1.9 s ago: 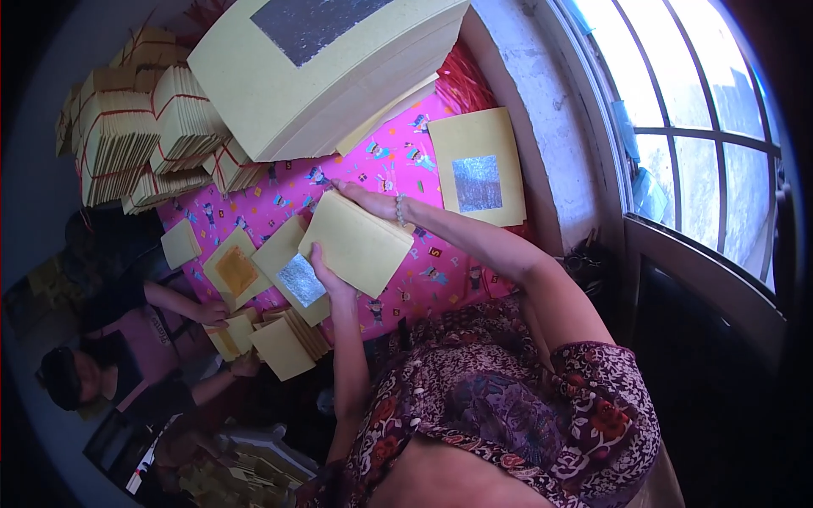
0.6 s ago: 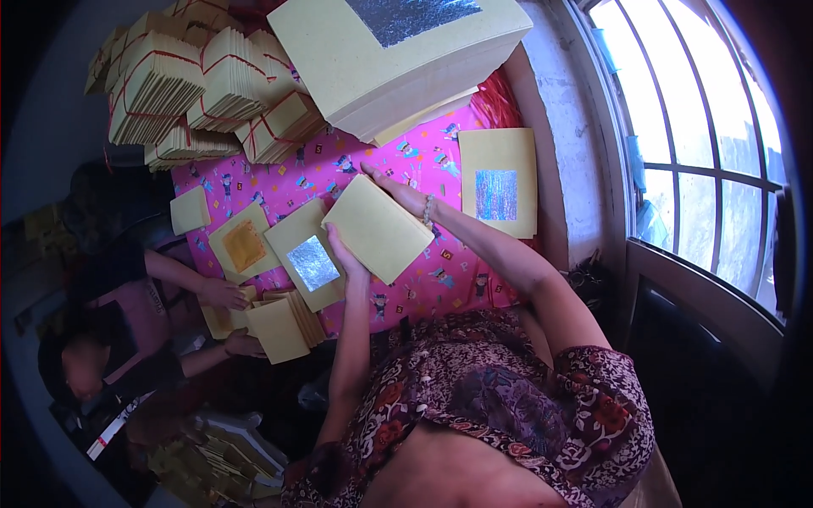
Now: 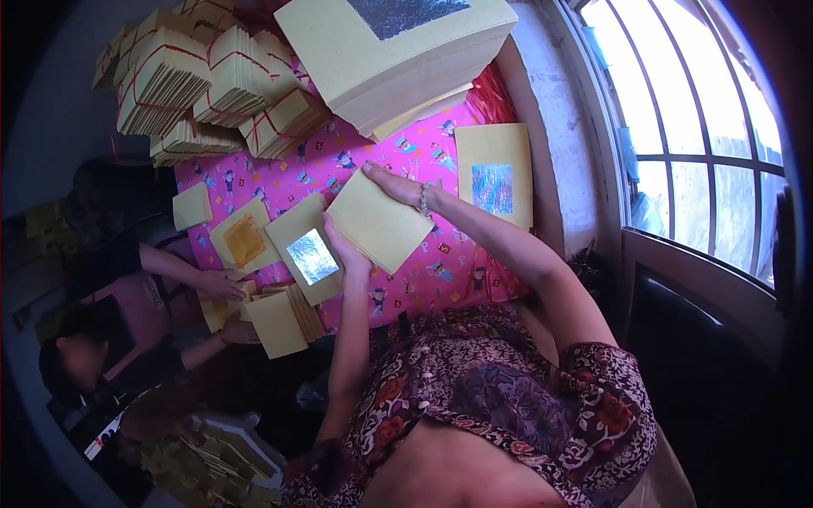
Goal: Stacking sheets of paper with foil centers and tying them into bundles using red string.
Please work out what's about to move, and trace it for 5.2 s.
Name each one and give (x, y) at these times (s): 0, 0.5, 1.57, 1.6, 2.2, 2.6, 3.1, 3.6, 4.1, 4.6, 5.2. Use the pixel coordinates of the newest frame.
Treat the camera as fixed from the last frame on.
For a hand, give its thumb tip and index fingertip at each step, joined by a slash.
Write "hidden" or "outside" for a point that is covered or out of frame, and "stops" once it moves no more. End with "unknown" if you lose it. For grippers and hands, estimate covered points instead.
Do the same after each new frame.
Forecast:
stack of folded yellow paper: (380, 221) (380, 218) (391, 220) (391, 220) (390, 210) (388, 205) (387, 207) (382, 212) stops
left hand: (322, 215)/(345, 196) (326, 214)/(346, 196) (292, 219)/(304, 204) (291, 206)/(305, 195) (357, 158)/(371, 173) (361, 156)/(371, 173) (366, 151)/(376, 168) (306, 185)/(326, 177) (319, 202)/(339, 181) unknown
right hand: (365, 164)/(361, 181) (370, 162)/(358, 183) (478, 201)/(459, 201) (476, 208)/(456, 207) (447, 207)/(417, 200) (446, 201)/(413, 194) (444, 204)/(409, 199) (442, 150)/(428, 157) (376, 145)/(366, 175) (371, 148)/(357, 176) (427, 135)/(434, 131)

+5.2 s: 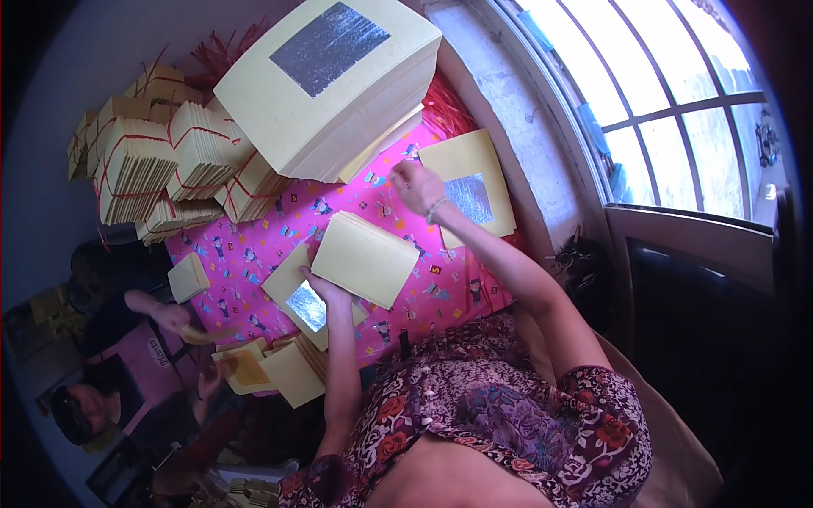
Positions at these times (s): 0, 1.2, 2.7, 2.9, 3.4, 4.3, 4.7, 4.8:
red string: hidden (673, 321) (396, 412) (394, 415) (343, 396) (357, 279) (358, 269) (362, 265)
left hand: (300, 266)/(315, 240) (366, 330)/(394, 300) (403, 448)/(424, 441) (401, 457)/(424, 450) (284, 433)/(281, 415) (328, 320)/(332, 309) (330, 290)/(337, 283) (331, 286)/(338, 280)
right hand: (391, 175)/(398, 167) (698, 317)/(708, 318) (432, 402)/(407, 404) (427, 396)/(406, 393) (409, 348)/(391, 334) (363, 236)/(372, 244) (355, 234)/(363, 239) (356, 230)/(366, 236)

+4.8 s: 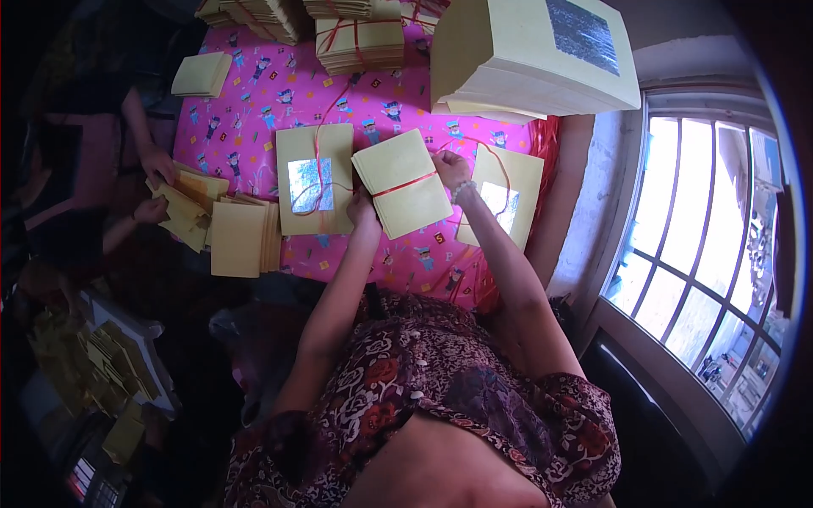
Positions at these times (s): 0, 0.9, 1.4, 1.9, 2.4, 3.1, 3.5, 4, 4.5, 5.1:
stack of folded yellow paper: (401, 183) (414, 179) (408, 213) (412, 216) (413, 217) (411, 210) (413, 215) (416, 216) (404, 206) (400, 201)
red string: (405, 184) (415, 177) (332, 169) (419, 179) (432, 180) (426, 208) (417, 214) (416, 212) (411, 206) (405, 199)
left hand: (361, 181)/(368, 180) (374, 168)/(387, 163) (349, 174)/(372, 175) (408, 215)/(413, 209) (439, 212)/(425, 196) (412, 195)/(419, 193) (408, 196)/(412, 188) (402, 186)/(406, 179) (388, 154)/(390, 163) (398, 156)/(397, 155)
right hand: (427, 152)/(431, 164) (427, 143)/(425, 146) (443, 168)/(438, 165) (447, 203)/(443, 200) (446, 209)/(448, 203) (455, 244)/(461, 244) (445, 263)/(437, 277) (438, 259)/(428, 268) (437, 245)/(429, 254) (438, 233)/(437, 236)

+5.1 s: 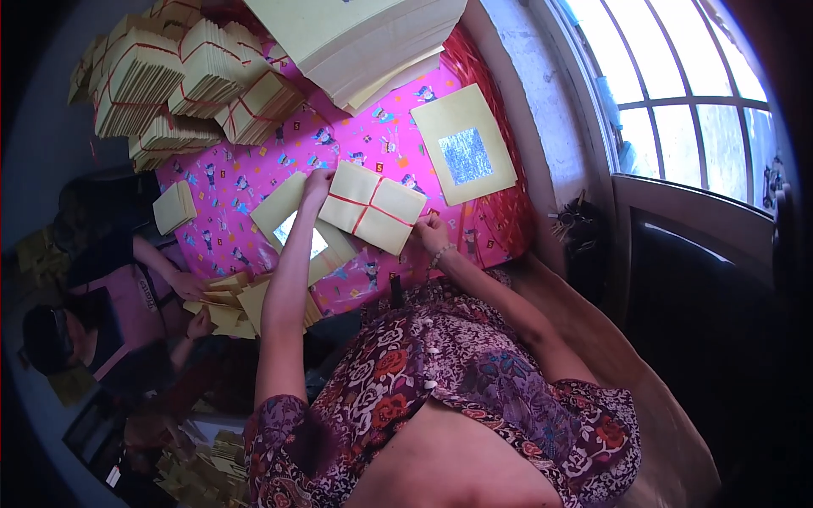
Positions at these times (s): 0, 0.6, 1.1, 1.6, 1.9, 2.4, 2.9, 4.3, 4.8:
stack of folded yellow paper: (372, 207) (373, 223) (375, 218) (381, 217) (379, 220) (387, 212) (387, 218) (393, 216) (394, 218)
red string: (368, 206) (369, 221) (373, 218) (394, 203) (378, 204) (416, 198) (433, 215) (405, 212) (406, 213)
left hand: (340, 175)/(342, 173) (306, 177)/(321, 168) (335, 210)/(341, 209) (396, 209)/(401, 205) (418, 218)/(412, 215) (412, 201)/(414, 201) (415, 213)/(422, 208) (401, 217)/(400, 211) (405, 217)/(414, 209)
right hand: (414, 217)/(416, 220) (436, 212)/(441, 209) (436, 224)/(431, 216) (428, 202)/(434, 186) (392, 213)/(403, 204) (432, 205)/(433, 197) (425, 198)/(420, 193) (441, 205)/(441, 197) (441, 205)/(439, 196)

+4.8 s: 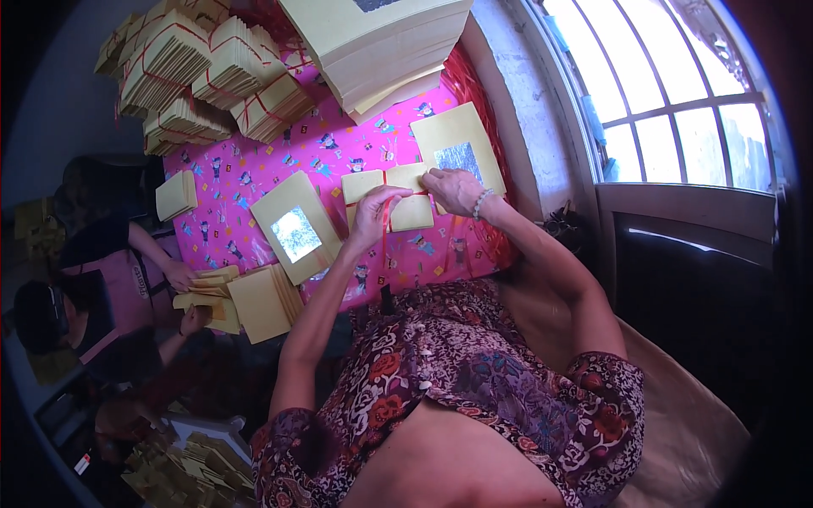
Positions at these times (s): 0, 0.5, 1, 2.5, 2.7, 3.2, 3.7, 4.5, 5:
red string: (400, 197) (407, 195) (392, 182) (407, 192) (407, 197) (411, 194) (386, 200) (381, 191) (381, 191)
left hand: (399, 199)/(408, 192) (397, 191)/(405, 186) (404, 190)/(403, 189) (411, 190)/(415, 184) (412, 194)/(411, 187) (405, 198)/(402, 195) (349, 189)/(322, 178) (366, 207)/(340, 191) (336, 195)/(333, 183)
right hand: (433, 193)/(432, 185) (433, 196)/(435, 188) (414, 189)/(414, 181) (420, 187)/(419, 180) (422, 191)/(420, 183) (443, 187)/(444, 181) (438, 181)/(438, 186) (419, 202)/(435, 180) (440, 173)/(441, 160)

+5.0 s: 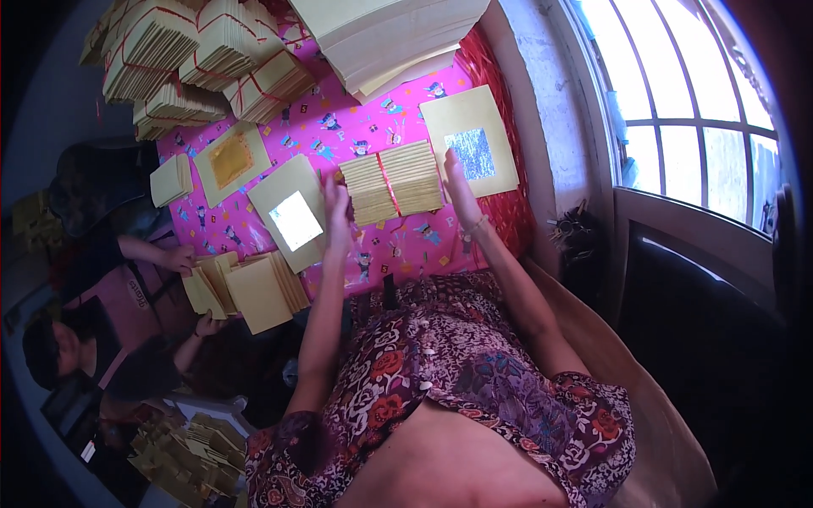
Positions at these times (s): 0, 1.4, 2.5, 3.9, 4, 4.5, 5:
stack of folded yellow paper: (391, 182) (389, 182) (392, 202) (396, 213) (404, 204) (402, 208) (380, 214)
red string: (389, 182) (389, 182) (389, 202) (394, 213) (403, 205) (400, 209) (379, 215)
left hand: (342, 185)/(339, 171) (360, 156)/(338, 150) (386, 239)/(379, 238) (355, 217)/(329, 203) (354, 194)/(342, 180) (370, 198)/(349, 179) (357, 216)/(323, 186)
right hand: (452, 166)/(453, 151) (417, 135)/(413, 123) (415, 232)/(422, 228) (436, 187)/(453, 157) (430, 180)/(439, 160) (435, 188)/(444, 171) (418, 194)/(403, 193)

